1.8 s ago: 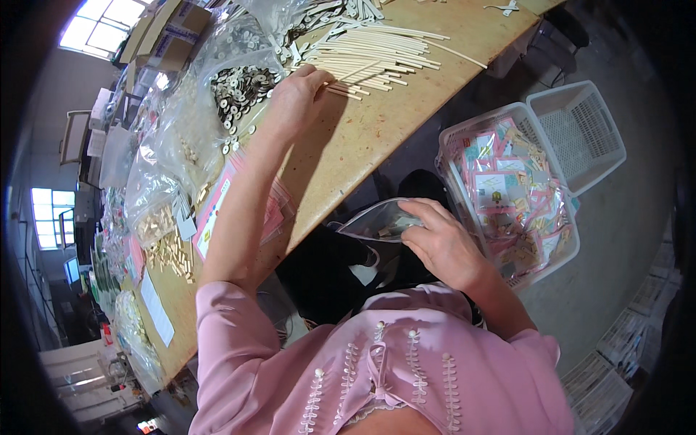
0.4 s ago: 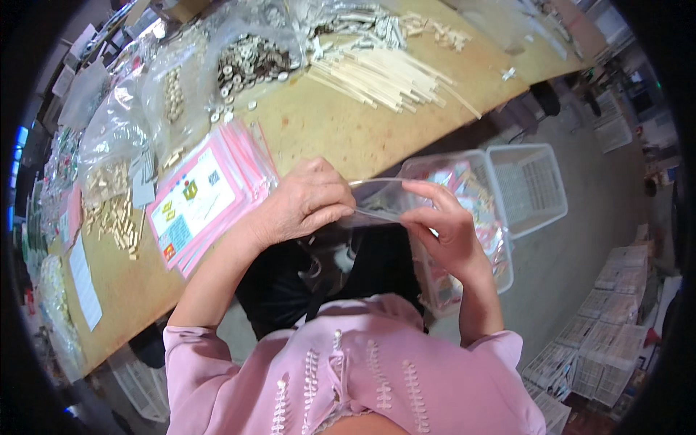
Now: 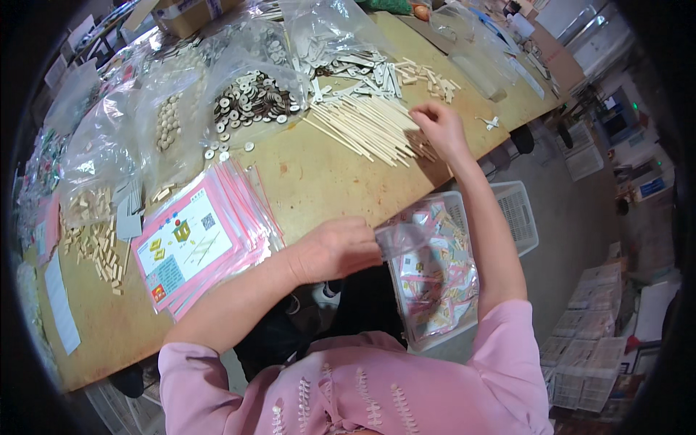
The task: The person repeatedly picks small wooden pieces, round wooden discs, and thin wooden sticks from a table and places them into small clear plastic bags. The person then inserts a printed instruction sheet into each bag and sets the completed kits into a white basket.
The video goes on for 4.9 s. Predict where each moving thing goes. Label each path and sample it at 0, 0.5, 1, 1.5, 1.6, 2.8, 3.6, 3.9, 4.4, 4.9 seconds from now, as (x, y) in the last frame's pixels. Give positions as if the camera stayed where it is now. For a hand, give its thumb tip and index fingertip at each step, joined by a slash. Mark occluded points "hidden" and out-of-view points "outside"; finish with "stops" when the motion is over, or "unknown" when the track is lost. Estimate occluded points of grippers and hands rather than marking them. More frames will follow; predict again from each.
clear zip bag with pink instruction sheet: (400, 239) (391, 237) (389, 231) (396, 235) (390, 231) (395, 224) (391, 228) (393, 235) (390, 230) (388, 229)
flat white wooden strips: hidden (385, 74) (403, 80) (424, 84) (419, 80) (420, 136) hidden hidden hidden hidden
bunch of small wooden blocks: hidden hidden hidden hidden hidden hidden (411, 72) (409, 77) (440, 113) (438, 118)
left hand: (371, 260)/(370, 257) (373, 261)/(363, 256) (375, 257)/(366, 254) (374, 257)/(367, 252) (373, 255)/(367, 250) (366, 249)/(365, 242) (360, 258)/(363, 247) (359, 262)/(363, 253) (359, 256)/(361, 246) (360, 254)/(361, 248)
right hand: (413, 116)/(412, 115) (377, 80)/(395, 77) (402, 86)/(409, 90) (415, 91)/(420, 93) (418, 90)/(422, 92) (422, 149)/(425, 155) (420, 69)/(425, 61) (403, 72)/(402, 65) (444, 112)/(437, 104) (437, 124)/(443, 119)

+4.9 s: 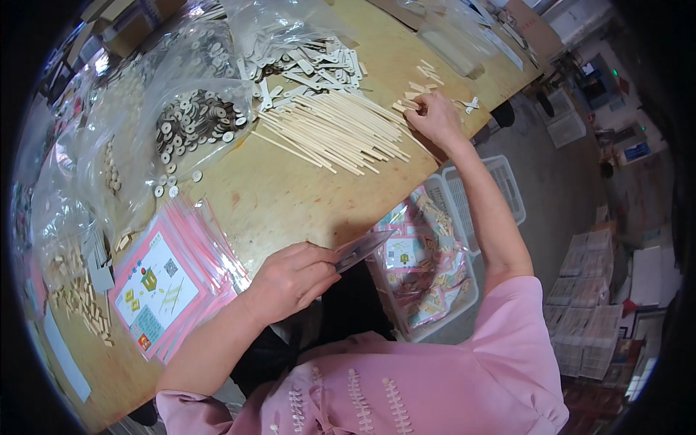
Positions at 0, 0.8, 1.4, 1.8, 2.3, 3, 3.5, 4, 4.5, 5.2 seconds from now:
clear zip bag with pink instruction sheet: (362, 249) (377, 218) (365, 239) (364, 233) (359, 228) (347, 275) (455, 234) (354, 293) (350, 294) (471, 225)
bunch of small wooden blocks: (411, 104) (392, 170) (370, 246) hidden hidden hidden hidden hidden hidden hidden
left hand: (334, 279)/(333, 273) (333, 271)/(333, 263) (345, 271)/(344, 260) (343, 268)/(343, 260) (317, 260)/(327, 250) (320, 333)/(317, 335) (225, 288)/(193, 266) (333, 336)/(323, 311) (301, 339)/(296, 339) (218, 275)/(185, 258)
right hand: (411, 112)/(418, 105) (396, 178)/(385, 168) (372, 257)/(373, 250) (388, 262)/(389, 250) (418, 252)/(414, 244) (362, 301)/(359, 299) (493, 251)/(490, 248) (406, 311)/(402, 310) (384, 312)/(380, 309) (489, 260)/(492, 250)

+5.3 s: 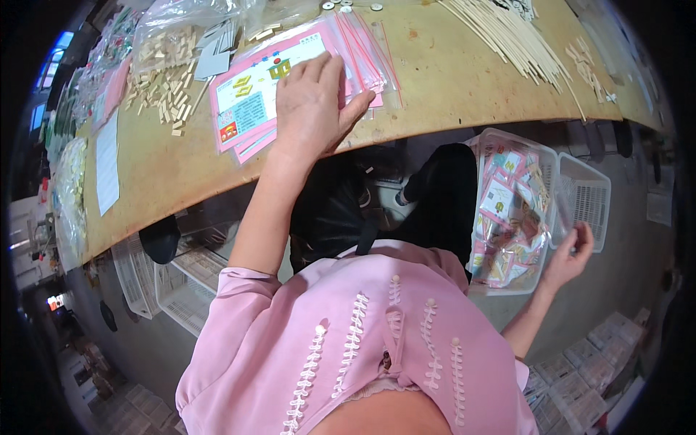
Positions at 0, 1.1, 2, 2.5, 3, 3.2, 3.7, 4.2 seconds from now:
clear zip bag with pink instruction sheet: (563, 209) (538, 223) stops
clear zip bag with pink instruction sheet: (272, 87) (300, 115) (406, 189) (410, 196) (403, 205) (401, 211) (397, 208) (389, 195)
bunch of small wooden blocks: hidden hidden hidden (178, 123) (178, 123) (185, 111) (179, 106) (184, 127)
left hand: (364, 85)/(341, 59) (347, 191)/(346, 194) (381, 173)/(385, 177) (380, 197)/(383, 194) (221, 128)/(215, 121) (194, 110)/(184, 109) (184, 113)/(178, 102) (184, 132)/(184, 120)
right hand: (574, 230)/(580, 222) (366, 163)/(365, 179) (408, 217)/(408, 235) (437, 209)/(432, 199) (434, 217)/(432, 211) (432, 222)/(432, 217) (429, 215)/(426, 209) (424, 207)/(421, 199)

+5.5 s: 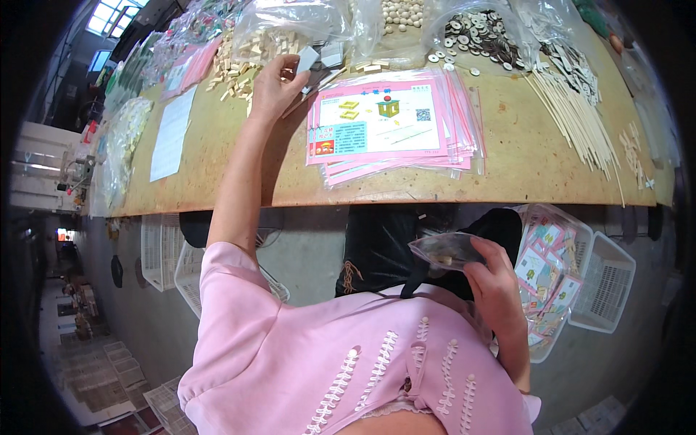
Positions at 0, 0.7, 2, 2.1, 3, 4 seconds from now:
clear zip bag with pink instruction sheet: (447, 250) (446, 248) (463, 245) (465, 241) (479, 239) (506, 235)
left hand: (306, 73)/(300, 62) (311, 76)/(298, 65) (385, 32)/(387, 27) (384, 30)/(386, 26) (423, 57)/(420, 52) (543, 105)/(547, 106)
right hand: (471, 273)/(473, 269) (468, 271)/(471, 266) (484, 272)/(485, 267) (486, 270)/(488, 264) (493, 268)/(497, 263) (514, 267)/(515, 265)

